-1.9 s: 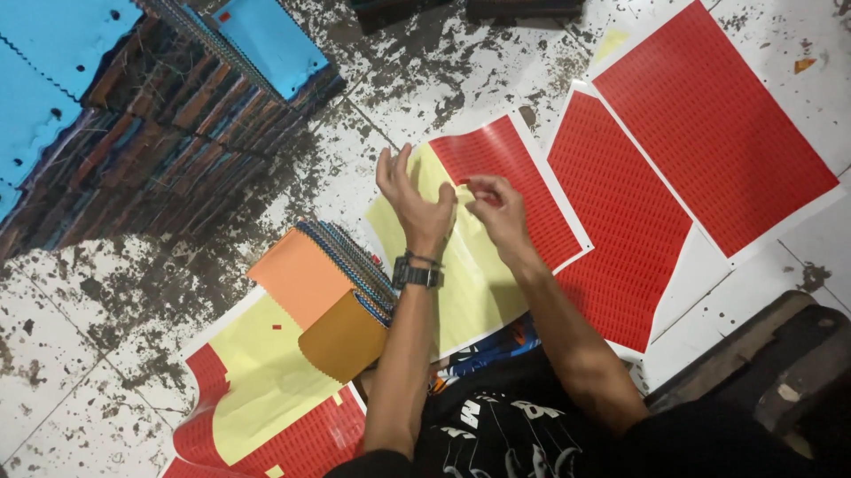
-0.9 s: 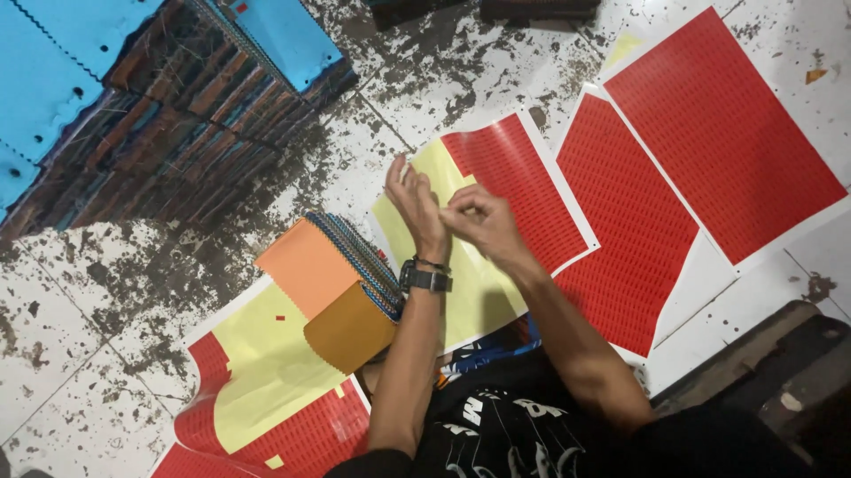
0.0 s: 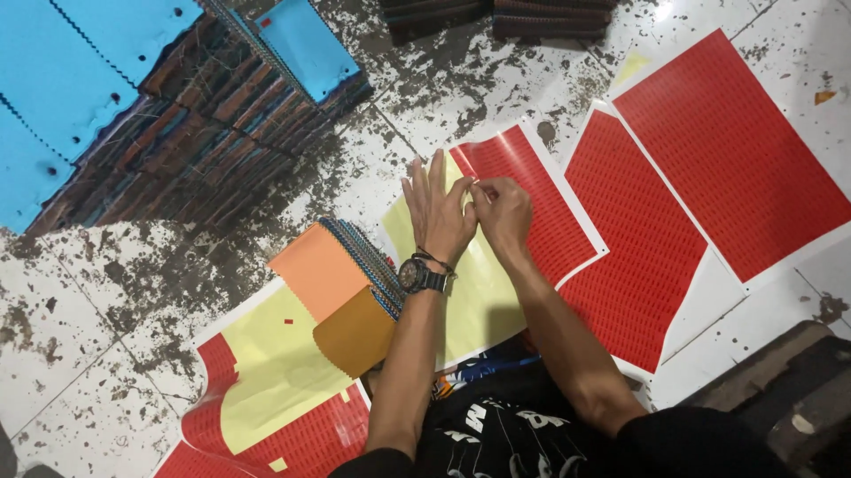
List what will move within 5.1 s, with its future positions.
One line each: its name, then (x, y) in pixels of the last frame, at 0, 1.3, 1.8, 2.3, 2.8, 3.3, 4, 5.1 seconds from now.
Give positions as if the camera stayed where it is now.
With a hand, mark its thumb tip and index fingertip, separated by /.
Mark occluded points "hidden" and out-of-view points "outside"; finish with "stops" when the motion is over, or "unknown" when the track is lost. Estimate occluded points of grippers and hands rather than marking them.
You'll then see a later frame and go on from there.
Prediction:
fabric swatch book: (338, 295) (338, 295) (346, 301) (354, 294) (356, 290) (341, 298) (358, 290) (346, 300)
small red sticker: hidden (283, 298) (281, 272) (285, 259) (282, 261) hidden hidden hidden
left hand: (467, 207)/(471, 182) (243, 305)/(285, 289) (286, 286)/(286, 278) (294, 284)/(285, 270) (295, 285)/(287, 264) (280, 297)/(242, 267) (296, 280)/(293, 274) (280, 292)/(250, 272)
right hand: (476, 194)/(479, 189) (302, 290)/(298, 292) (292, 270)/(292, 269) (298, 262)/(299, 260) (301, 246)/(296, 241) (297, 285)/(289, 276) (302, 257)/(303, 257) (292, 279)/(290, 271)

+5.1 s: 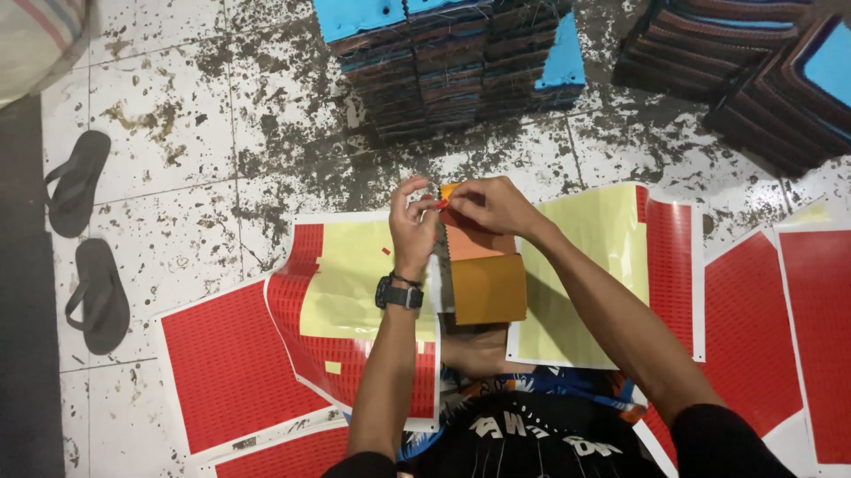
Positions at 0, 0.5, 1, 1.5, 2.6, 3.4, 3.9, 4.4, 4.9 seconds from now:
small red sticker: (441, 204) (449, 192) (457, 188) (448, 188) hidden hidden hidden hidden hidden
left hand: (432, 213)/(426, 181) (447, 210)/(446, 204) (447, 213)/(449, 196) (419, 203)/(403, 176) (426, 205)/(422, 178) (444, 220)/(450, 203) (417, 207)/(409, 185) (448, 187)/(445, 170) (443, 217)/(444, 211)
right hand: (457, 209)/(454, 201) (461, 196)/(457, 193) (463, 197)/(473, 180) (459, 184)/(469, 189) (455, 210)/(453, 211) (460, 206)/(467, 203) (461, 196)/(472, 196) (455, 231)/(450, 229) (460, 208)/(459, 209)

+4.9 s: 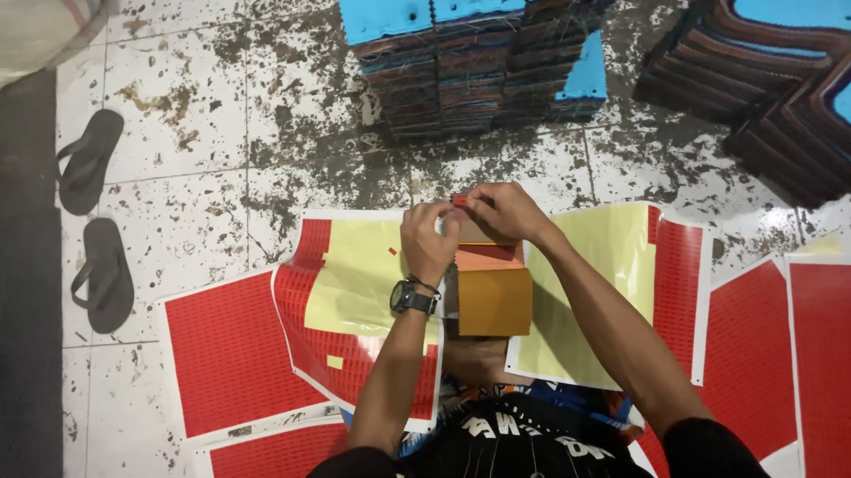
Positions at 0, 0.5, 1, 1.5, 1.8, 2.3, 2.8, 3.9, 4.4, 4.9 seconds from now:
left hand: (452, 216)/(454, 210) (456, 218)/(461, 206) (438, 201)/(433, 181) (441, 183)/(446, 170) (445, 206)/(446, 202) (452, 218)/(456, 209) (454, 219)/(458, 207) (445, 211)/(455, 208) (435, 204)/(451, 208) (447, 217)/(456, 210)
right hand: (470, 208)/(469, 208) (471, 207)/(486, 206) (477, 204)/(480, 202) (463, 238)/(458, 234) (468, 209)/(466, 208) (466, 205)/(468, 205) (466, 203)/(475, 198) (485, 256)/(479, 226) (476, 214)/(473, 198) (499, 291)/(494, 279)

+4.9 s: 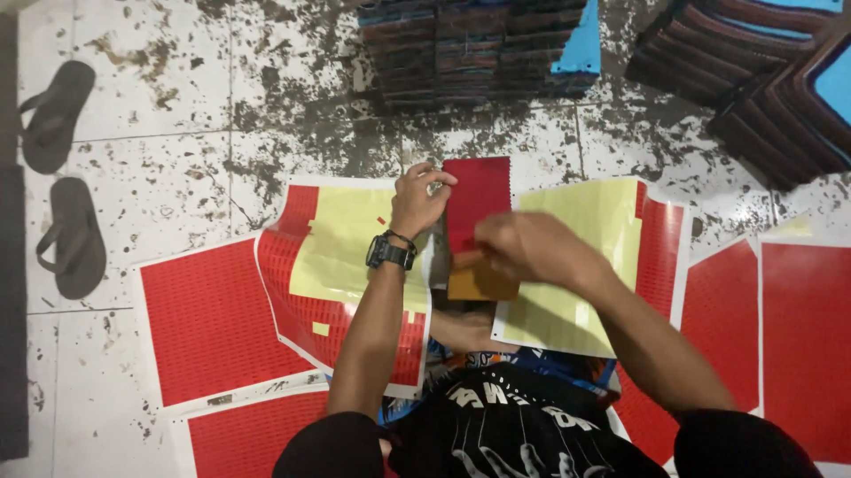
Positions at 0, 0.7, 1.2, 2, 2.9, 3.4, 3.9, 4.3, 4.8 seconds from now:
fabric swatch book: (479, 231) (477, 230) (518, 205) stops
half-peeled red and yellow sticker sheet: (592, 267) (592, 267) (591, 275) (603, 285) (596, 288) (598, 286) (593, 290) (602, 286) (602, 286)
left hand: (444, 189)/(454, 182) (461, 191)/(460, 176) (632, 254)/(646, 220) (625, 253)/(642, 220) (636, 227)/(644, 206) (617, 238)/(653, 197) (618, 235)/(654, 205) (629, 220)/(619, 180) (640, 226)/(620, 173)
right hand: (494, 261)/(490, 250) (542, 237)/(538, 208) (611, 225)/(625, 223) (621, 239)/(639, 228) (614, 239)/(621, 235) (626, 231)/(634, 227) (622, 233)/(632, 229) (638, 234)/(649, 226) (623, 241)/(628, 226)

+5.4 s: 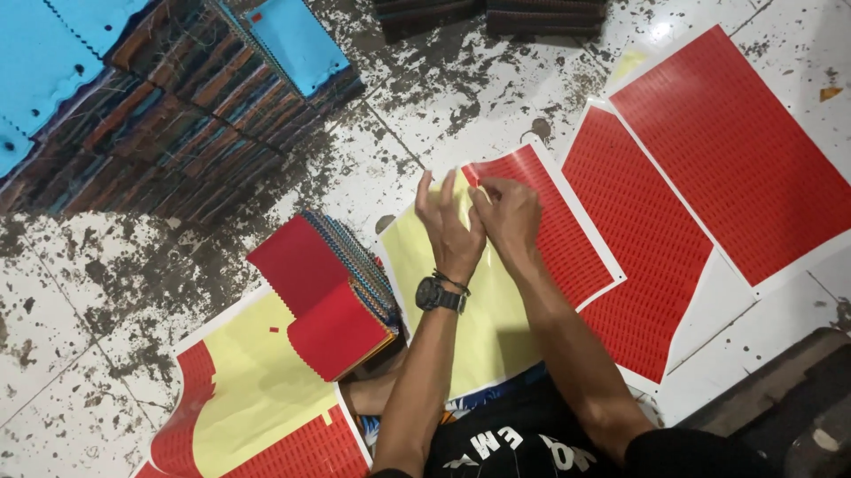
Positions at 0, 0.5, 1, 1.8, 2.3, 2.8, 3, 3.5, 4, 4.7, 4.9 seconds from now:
left hand: (473, 205)/(455, 169) (477, 190)/(422, 158) (457, 195)/(414, 166) (447, 155)/(412, 136) (464, 189)/(426, 159) (460, 176)/(423, 153) (420, 151)/(408, 145) (464, 195)/(426, 164) (466, 198)/(427, 166) (402, 208)/(382, 157) (347, 194)/(385, 176)
right hand: (475, 197)/(479, 188) (486, 205)/(471, 190) (467, 190)/(478, 181) (480, 188)/(488, 186) (467, 190)/(476, 182) (472, 190)/(479, 187) (464, 198)/(467, 197) (474, 175)/(484, 173) (473, 184)/(473, 175) (431, 229)/(447, 197) (432, 194)/(430, 172)

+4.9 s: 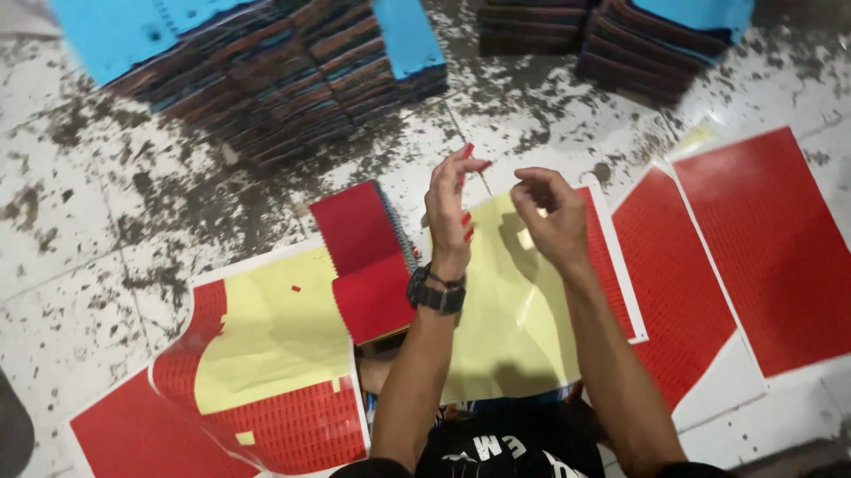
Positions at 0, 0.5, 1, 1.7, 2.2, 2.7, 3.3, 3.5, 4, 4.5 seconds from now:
fabric swatch book: (367, 264) (367, 264) (381, 265) (392, 259) (392, 263) (382, 268) (387, 266) (392, 264) stops
small red sticker: hidden hidden hidden hidden hidden (328, 227) (327, 210) (334, 210) stops
left hand: (448, 167)/(485, 162) (314, 236)/(351, 235) (334, 232)/(331, 224) (339, 231)/(332, 215) (317, 239)/(290, 211) (309, 242)/(282, 202) (321, 238)/(295, 201) (308, 235)/(303, 212) (315, 236)/(334, 217) (312, 243)/(312, 211)
right hand: (513, 195)/(518, 174) (374, 240)/(372, 235) (336, 216)/(339, 213) (355, 212)/(353, 204) (342, 198)/(358, 200) (349, 231)/(339, 221) (339, 214)/(339, 213) (348, 210)/(348, 211) (350, 211)/(354, 210) (359, 203)/(360, 202)

